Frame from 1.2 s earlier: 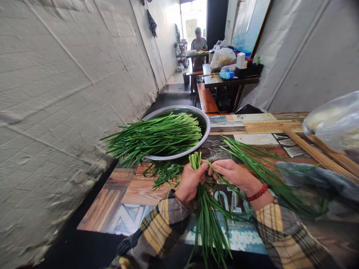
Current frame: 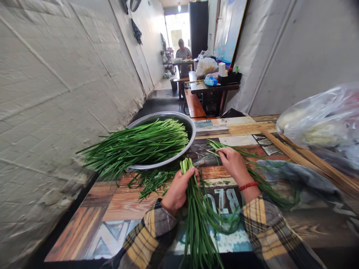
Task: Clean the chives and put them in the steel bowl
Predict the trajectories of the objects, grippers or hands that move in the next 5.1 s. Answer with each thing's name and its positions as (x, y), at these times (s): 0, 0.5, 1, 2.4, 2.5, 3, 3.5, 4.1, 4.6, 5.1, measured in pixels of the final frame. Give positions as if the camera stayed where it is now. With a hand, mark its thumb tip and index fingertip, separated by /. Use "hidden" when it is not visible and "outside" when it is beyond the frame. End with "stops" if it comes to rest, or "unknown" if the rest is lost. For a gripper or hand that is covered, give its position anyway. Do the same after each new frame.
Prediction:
single chive stalk: (227, 159) (224, 162) (204, 186) (206, 191) (206, 191) (211, 189) (214, 188) (217, 184) hidden hidden
left hand: (197, 168)/(198, 175) (198, 168)/(198, 171) (198, 169)/(194, 171) (195, 167)/(193, 171) (195, 168)/(192, 172) (195, 168)/(193, 174) (196, 167)/(196, 176) (195, 167)/(192, 169) (194, 165)/(196, 171) (197, 167)/(195, 173)
right hand: (219, 153)/(216, 154) (217, 158)/(216, 159) (199, 171)/(199, 169) (194, 176)/(196, 176) (194, 175)/(198, 178) (193, 174)/(198, 180) (196, 172)/(196, 179) (198, 166)/(201, 170) (208, 156)/(207, 158) (220, 157)/(221, 156)

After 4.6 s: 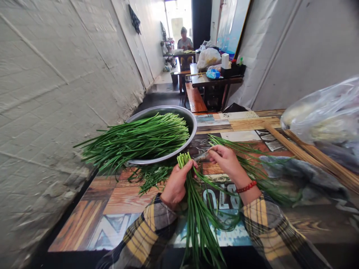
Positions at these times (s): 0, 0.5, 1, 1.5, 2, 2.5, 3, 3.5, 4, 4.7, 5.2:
single chive stalk: hidden hidden (224, 161) (215, 179) (224, 176) (217, 185) (219, 186) (222, 185) (218, 187) (224, 183) (221, 183)
left hand: (194, 161)/(196, 167) (197, 163)/(195, 169) (195, 163)/(196, 162) (197, 164)/(193, 168) (188, 161)/(184, 167) (195, 162)/(193, 164) (197, 164)/(195, 170) (197, 164)/(196, 170) (196, 164)/(193, 169) (191, 163)/(187, 169) (192, 161)/(189, 164)
right hand: (209, 151)/(208, 154) (221, 153)/(222, 151) (211, 155)/(211, 156) (198, 168)/(200, 172) (208, 160)/(209, 169) (196, 168)/(198, 174) (197, 169)/(203, 176) (200, 168)/(202, 177) (199, 171)/(202, 175) (205, 163)/(207, 167) (202, 165)/(204, 170)

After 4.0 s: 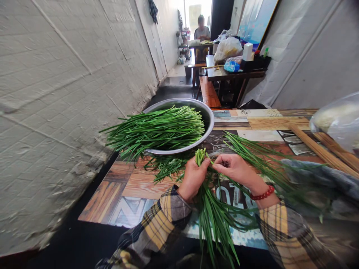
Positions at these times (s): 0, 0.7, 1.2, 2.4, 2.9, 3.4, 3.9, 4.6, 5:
single chive stalk: hidden hidden hidden hidden (245, 155) (230, 171) (234, 167) (229, 180) (230, 181)
right hand: (214, 165)/(216, 170) (220, 158)/(222, 163) (217, 160)/(219, 166) (239, 143)/(235, 142) (238, 150)/(236, 150) (217, 160)/(216, 160) (221, 159)/(221, 161) (213, 164)/(213, 168) (211, 165)/(214, 170)

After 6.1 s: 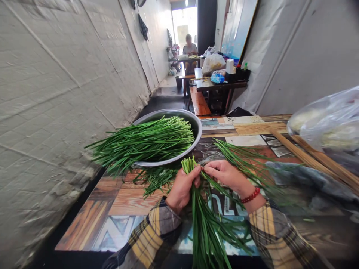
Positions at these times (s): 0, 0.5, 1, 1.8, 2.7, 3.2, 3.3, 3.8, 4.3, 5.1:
single chive stalk: hidden hidden hidden (226, 164) (227, 163) (220, 183) (220, 184) (223, 177) (222, 187) (225, 187)
left hand: (203, 167)/(201, 172) (203, 167)/(200, 172) (202, 167)/(200, 171) (201, 166)/(201, 167) (200, 166)/(194, 173) (204, 168)/(199, 172) (204, 169)/(200, 171) (203, 168)/(198, 171) (204, 169)/(201, 172) (209, 171)/(205, 174)
right hand: (203, 169)/(204, 177) (229, 154)/(228, 156) (227, 157)/(225, 158) (216, 158)/(217, 162) (220, 157)/(216, 156) (204, 171)/(205, 173) (204, 170)/(204, 173) (213, 158)/(213, 165) (203, 172)/(203, 176) (204, 165)/(205, 166)

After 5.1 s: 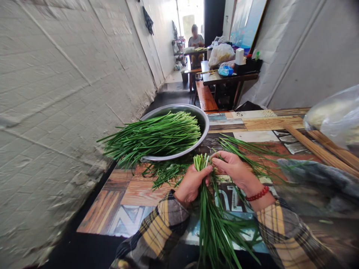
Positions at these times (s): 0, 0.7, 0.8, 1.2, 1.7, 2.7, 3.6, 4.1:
single chive stalk: (232, 183) (230, 187) (230, 187) (226, 192) (225, 190) (228, 189) stops
left hand: (216, 166)/(212, 169) (210, 163)/(206, 163) (209, 163)/(205, 166) (211, 163)/(205, 169) (210, 162)/(205, 169) (211, 164)/(207, 166) (210, 163)/(207, 170) (207, 161)/(204, 165)
right hand: (211, 160)/(211, 161) (207, 166)/(207, 169) (207, 168)/(207, 170) (207, 170)/(207, 173) (209, 168)/(210, 174) (209, 168)/(211, 172) (210, 168)/(210, 175) (209, 168)/(213, 172)

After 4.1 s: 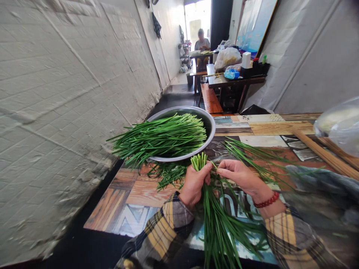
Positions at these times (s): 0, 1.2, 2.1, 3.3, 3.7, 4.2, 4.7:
right hand: (215, 171)/(219, 175) (216, 167)/(217, 170) (240, 153)/(238, 153) (234, 155)/(233, 156) (236, 154)/(234, 155) (235, 153)/(233, 155) (219, 170)/(220, 174)

